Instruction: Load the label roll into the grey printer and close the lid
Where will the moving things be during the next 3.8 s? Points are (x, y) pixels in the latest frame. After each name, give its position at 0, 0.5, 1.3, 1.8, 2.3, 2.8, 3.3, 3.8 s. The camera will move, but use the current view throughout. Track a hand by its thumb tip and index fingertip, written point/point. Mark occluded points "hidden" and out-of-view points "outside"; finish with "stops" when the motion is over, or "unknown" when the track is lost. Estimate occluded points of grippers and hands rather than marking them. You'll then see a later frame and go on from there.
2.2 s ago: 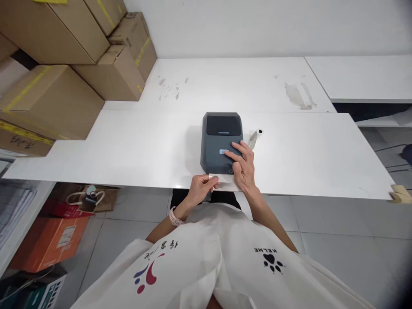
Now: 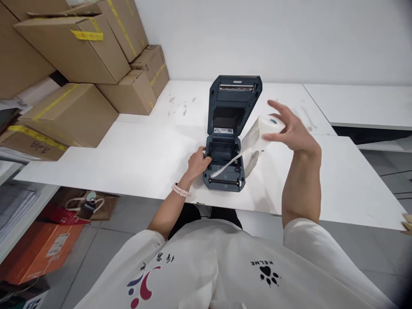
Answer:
grey label printer lid: (233, 105) (233, 105) (233, 105) (233, 105) (233, 105) (234, 107) (226, 157) (226, 158)
large white label roll: (270, 128) (256, 133) (253, 134) stops
small white label roll: (256, 156) (256, 156) (220, 153) (222, 159) (222, 158) (223, 159) hidden hidden
left hand: (208, 158)/(208, 150) (208, 159)/(208, 150) (208, 159)/(209, 150) (217, 156)/(206, 144) (218, 156)/(210, 146) (216, 175)/(204, 159) (218, 165)/(203, 156) (216, 189)/(216, 199)
right hand: (260, 136)/(265, 104) (254, 137)/(264, 120) (223, 155)/(215, 148) (218, 193)/(217, 176) (223, 197)/(222, 185) (276, 87)/(251, 80) (236, 176)/(227, 166) (237, 174)/(226, 166)

